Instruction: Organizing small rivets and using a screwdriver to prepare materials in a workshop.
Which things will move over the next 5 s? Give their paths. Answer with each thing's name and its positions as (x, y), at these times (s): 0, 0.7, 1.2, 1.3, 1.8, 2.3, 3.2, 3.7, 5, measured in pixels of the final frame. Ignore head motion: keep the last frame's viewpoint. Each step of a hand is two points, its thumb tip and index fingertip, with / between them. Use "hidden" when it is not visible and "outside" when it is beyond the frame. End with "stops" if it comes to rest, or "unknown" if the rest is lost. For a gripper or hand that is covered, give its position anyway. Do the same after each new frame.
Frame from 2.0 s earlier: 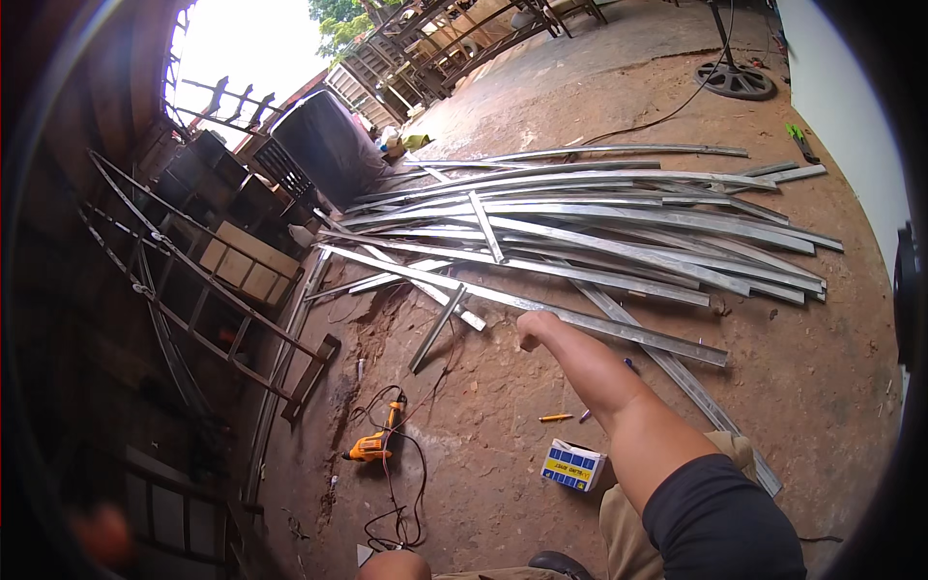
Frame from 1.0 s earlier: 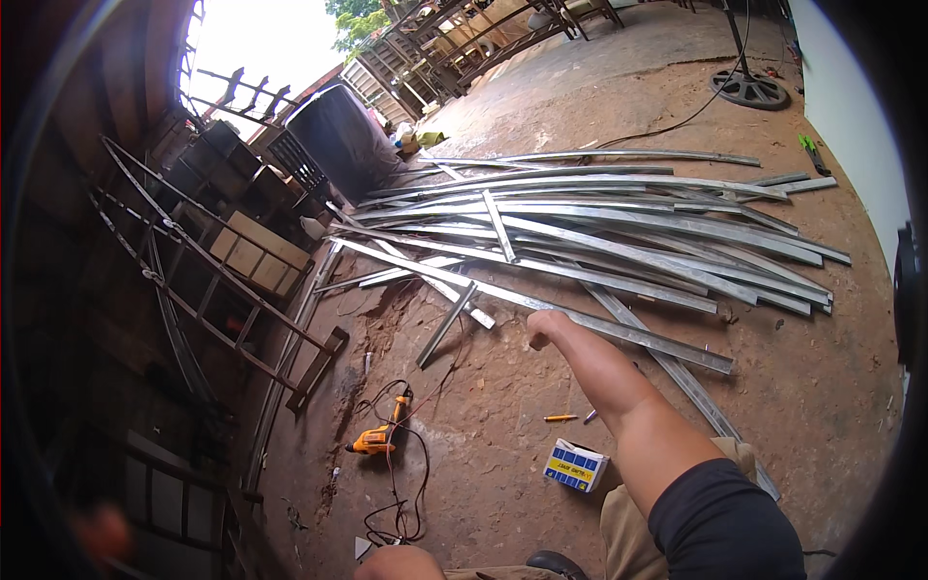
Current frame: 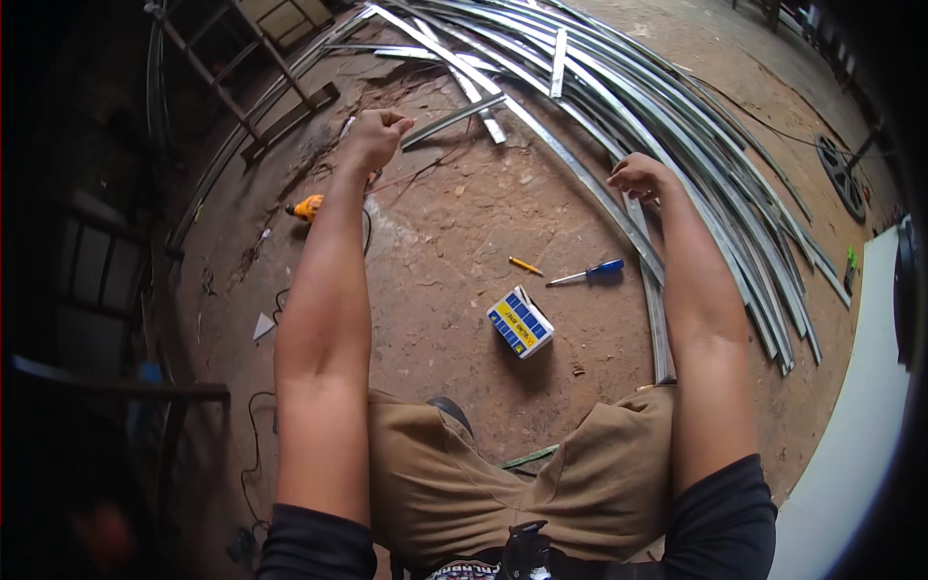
blue-handled screwdriver: (592, 273) (592, 273) (592, 273) (592, 273) (592, 273) (592, 273) (619, 272) (576, 265) hidden
left hand: (409, 123)/(404, 128) (378, 185)/(362, 173) (394, 176)/(378, 169) (390, 171)/(379, 171) (390, 186)/(382, 182) (386, 190)/(378, 184) unknown
right hand: (608, 183)/(615, 187) (617, 191)/(624, 188) (619, 194)/(626, 192) (616, 192)/(623, 188) (604, 189)/(611, 188) (599, 194)/(606, 191) (666, 286)/(649, 274) (612, 284)/(607, 273) (626, 205)/(639, 199)

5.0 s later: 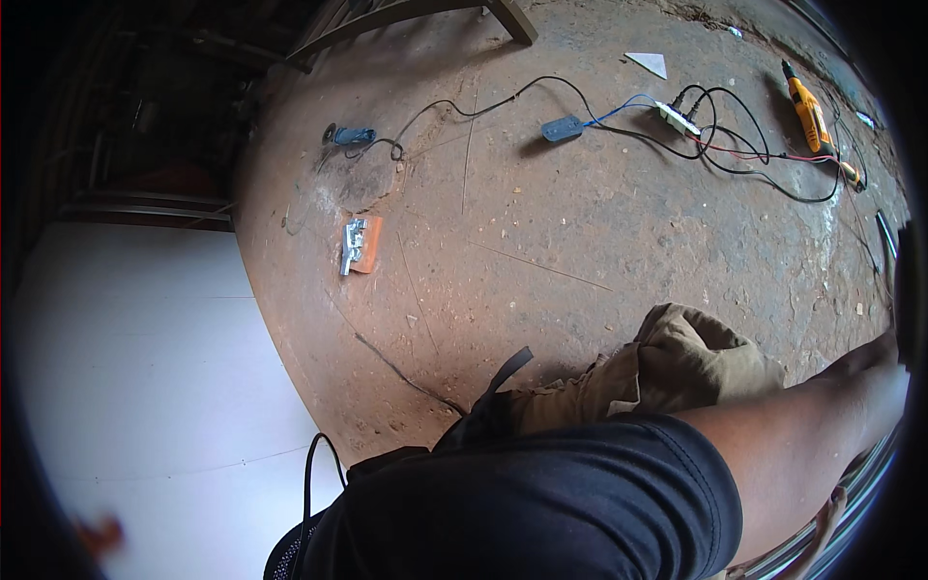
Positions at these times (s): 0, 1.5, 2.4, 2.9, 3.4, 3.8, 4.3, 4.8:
blue-handled screwdriver: hidden (818, 461) (814, 504) (823, 486) (822, 419) (824, 422) (823, 423) (831, 436)
right hand: (827, 483)/(826, 494) (820, 455)/(826, 454) (818, 506)/(823, 509) (829, 491)/(833, 487) (827, 431)/(832, 423) (829, 434)/(835, 427) (828, 433)/(831, 431) (838, 447)/(838, 445)

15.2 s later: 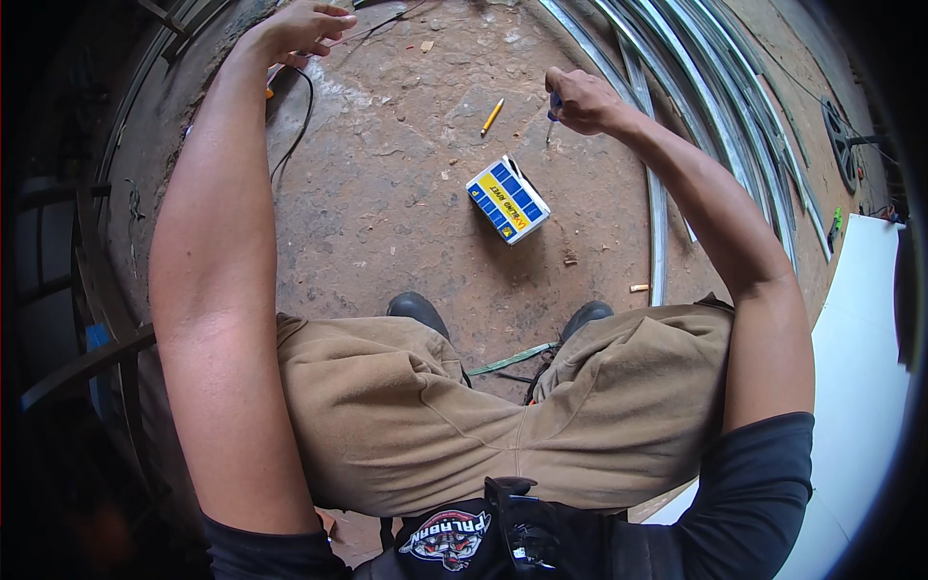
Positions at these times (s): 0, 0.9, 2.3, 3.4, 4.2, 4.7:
blue-handled screwdriver: (554, 113) (533, 116) (532, 116) (534, 112) (526, 101) (534, 112)
right hand: (561, 100)/(557, 87) (539, 105)/(538, 86) (542, 104)/(537, 87) (541, 99)/(539, 82) (538, 92)/(535, 73) (542, 99)/(540, 81)

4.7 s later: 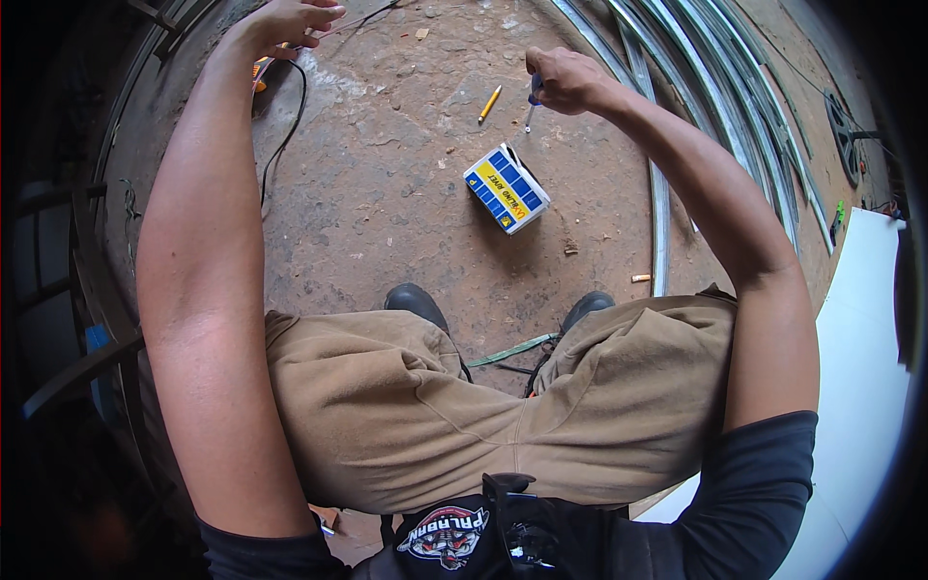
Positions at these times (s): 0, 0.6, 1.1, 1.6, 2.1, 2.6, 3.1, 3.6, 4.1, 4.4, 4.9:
blue-handled screwdriver: (534, 99) (538, 100) (581, 135) (609, 202) (600, 198) (592, 194) (579, 188) stops
blue and yellow rivet box: (506, 188) (506, 188) (506, 188) (506, 188) (513, 192) (459, 205) (458, 185) stops
left hand: (339, 15)/(334, 11) (342, 15)/(336, 12) (334, 23)/(344, 13) (405, 250)/(419, 226) (476, 209)/(542, 196) (419, 226)/(468, 191) (439, 376)/(447, 285) (480, 415)/(490, 323) (477, 422)/(489, 329) stops
right hand: (541, 86)/(540, 68) (543, 90)/(541, 71) (586, 126)/(587, 107) (609, 200)/(622, 180) (601, 205)/(611, 186) (593, 203)/(599, 183) (582, 193)/(589, 173) (582, 202)/(588, 183) stops

